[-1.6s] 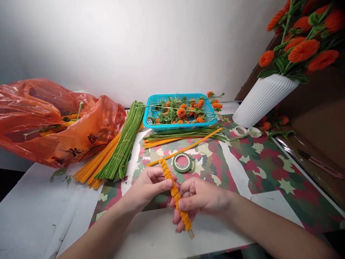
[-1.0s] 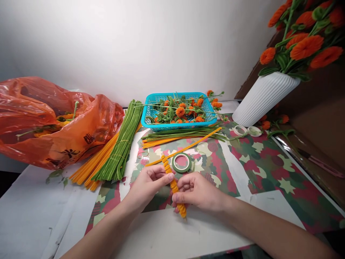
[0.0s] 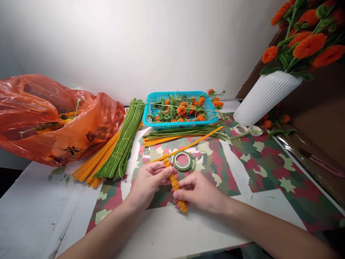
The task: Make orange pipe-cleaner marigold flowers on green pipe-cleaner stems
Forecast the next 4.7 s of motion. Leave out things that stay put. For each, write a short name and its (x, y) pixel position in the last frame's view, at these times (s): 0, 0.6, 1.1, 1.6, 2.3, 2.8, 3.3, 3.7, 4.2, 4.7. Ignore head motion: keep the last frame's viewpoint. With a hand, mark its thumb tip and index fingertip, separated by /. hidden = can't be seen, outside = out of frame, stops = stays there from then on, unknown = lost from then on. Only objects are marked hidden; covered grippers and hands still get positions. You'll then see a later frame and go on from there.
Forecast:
coiled orange pipe cleaner: (175, 184) (178, 179) (177, 179) (174, 183) (164, 171) (162, 164) (152, 169) (136, 160) (134, 152) (145, 152)
thin wooden stick: (176, 186) (179, 182) (178, 181) (175, 185) (167, 172) (165, 167) (166, 174) (182, 173) (194, 147) (187, 147)
left hand: (175, 168)/(171, 172) (175, 174)/(185, 167) (179, 178)/(180, 188) (157, 153)/(163, 151) (146, 150)/(148, 148) (176, 182)/(176, 167) (175, 178)/(167, 163) (165, 167)/(154, 153) (158, 159)/(152, 149) (147, 149)/(154, 157)
right hand: (170, 196)/(175, 203) (181, 189)/(177, 196) (177, 191)/(179, 200) (175, 191)/(175, 197) (179, 182)/(184, 193) (181, 176)/(183, 188) (179, 177)/(191, 193) (187, 174)/(199, 186) (211, 152)/(216, 160) (194, 142)/(192, 142)

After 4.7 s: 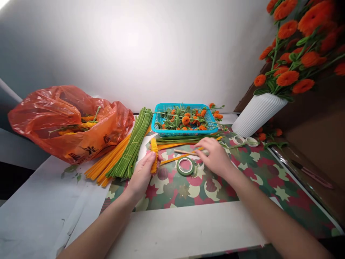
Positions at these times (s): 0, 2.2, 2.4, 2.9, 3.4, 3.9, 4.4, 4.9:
coiled orange pipe cleaner: (155, 154) (148, 155) (146, 155) (141, 157) (140, 154) (144, 155) (140, 151) (137, 152)
green pipe cleaner: hidden hidden (185, 152) (176, 154) (206, 174) stops
left hand: (157, 152)/(161, 160) (162, 157)/(159, 153) (159, 156)/(156, 151) (158, 157)/(154, 153) (155, 155)/(153, 152) (155, 155)/(158, 153) (143, 148)/(150, 148) (148, 150)/(151, 148)

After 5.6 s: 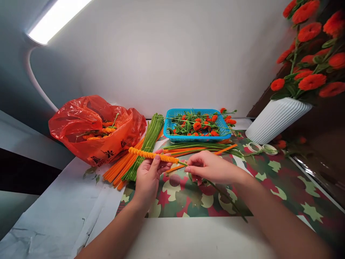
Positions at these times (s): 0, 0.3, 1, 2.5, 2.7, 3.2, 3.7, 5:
coiled orange pipe cleaner: (154, 155) (153, 156) (155, 156) (154, 156) (156, 158) (177, 178) (163, 167) (172, 169)
green pipe cleaner: (210, 183) (220, 185) (207, 183) (185, 163) (182, 157) (187, 172) (177, 177) (192, 158)
left hand: (163, 156)/(164, 154) (164, 156)/(165, 155) (166, 156)/(166, 156) (164, 155)/(164, 155) (165, 156)/(162, 155) (181, 188)/(179, 194) (177, 168)/(176, 165) (167, 158)/(164, 160)
right hand: (186, 169)/(192, 177) (188, 170)/(196, 178) (188, 172)/(196, 181) (193, 160)/(188, 164) (202, 153)/(192, 144) (184, 156)/(180, 156) (180, 158)/(178, 161) (187, 147)/(189, 152)

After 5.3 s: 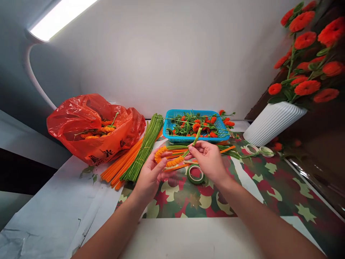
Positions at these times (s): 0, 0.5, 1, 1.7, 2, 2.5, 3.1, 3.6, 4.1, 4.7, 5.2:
coiled orange pipe cleaner: (162, 157) (146, 166) (160, 151) (163, 164) (156, 158) (155, 164) (155, 166) (163, 166) (161, 159) (163, 155) (164, 157)
green pipe cleaner: (186, 154) (177, 162) (190, 153) (175, 166) (172, 172) (173, 171) (173, 173) (176, 180) (173, 170) stops
left hand: (168, 158)/(166, 149) (174, 164)/(170, 164) (167, 159)/(165, 158) (173, 166)/(172, 163) (166, 159)/(166, 159) (164, 158)/(165, 159) (166, 162)/(167, 162) (173, 165)/(176, 160) (167, 159)/(167, 153) (167, 158)/(164, 151) (168, 160)/(167, 155)
right hand: (186, 145)/(190, 149) (177, 155)/(180, 160) (185, 146)/(189, 150) (187, 147)/(183, 144) (189, 158)/(179, 158) (193, 157)/(184, 156) (193, 160)/(182, 160) (191, 161)/(177, 162) (183, 150)/(182, 149) (182, 152)/(183, 150) (184, 153)/(181, 153)

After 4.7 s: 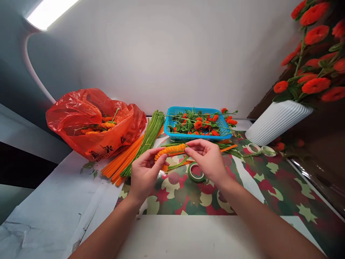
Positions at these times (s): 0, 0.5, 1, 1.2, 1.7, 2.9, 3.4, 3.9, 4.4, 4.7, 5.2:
coiled orange pipe cleaner: (164, 152) (165, 154) (166, 161) (164, 164) (161, 168) (160, 164) (166, 153) (168, 154) (163, 155) (164, 155) (169, 157)
green pipe cleaner: (175, 166) (176, 167) (177, 172) (176, 176) (173, 178) (174, 172) (176, 166) (177, 168) (170, 174) (173, 172) (179, 172)
left hand: (169, 155)/(166, 148) (169, 157)/(168, 152) (173, 160)/(169, 149) (174, 162)/(174, 156) (174, 161)/(172, 164) (173, 160)/(174, 159) (169, 154)/(167, 150) (171, 157)/(169, 153) (168, 157)/(164, 153) (170, 157)/(166, 153) (171, 154)/(170, 158)
right hand: (184, 149)/(185, 147) (186, 151)/(183, 150) (181, 154)/(178, 153) (179, 158)/(172, 157) (178, 162)/(170, 157) (184, 159)/(175, 160) (185, 152)/(183, 152) (186, 152)/(183, 153) (177, 162)/(179, 160) (180, 158)/(183, 157) (189, 151)/(187, 151)

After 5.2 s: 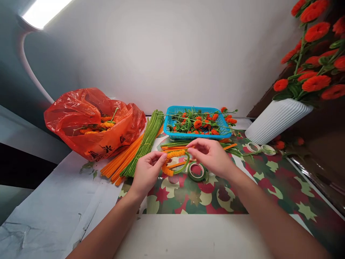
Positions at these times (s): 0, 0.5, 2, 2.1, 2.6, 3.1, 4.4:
coiled orange pipe cleaner: (168, 156) (170, 165) (180, 163) (179, 164) (189, 163) (201, 172) (187, 181)
green pipe cleaner: (178, 172) (181, 178) (186, 151) (185, 154) (181, 165) (193, 169) (201, 178)
left hand: (171, 154)/(170, 158) (171, 154)/(170, 160) (183, 167)/(183, 164) (181, 164)/(183, 160) (186, 173)/(185, 187) (177, 170)/(175, 193) (194, 178)/(187, 191)
right hand: (188, 150)/(186, 150) (198, 162)/(207, 172) (200, 144)/(203, 152) (201, 151)/(202, 156) (196, 159)/(204, 171) (218, 171)/(227, 183) (207, 178)/(212, 188)

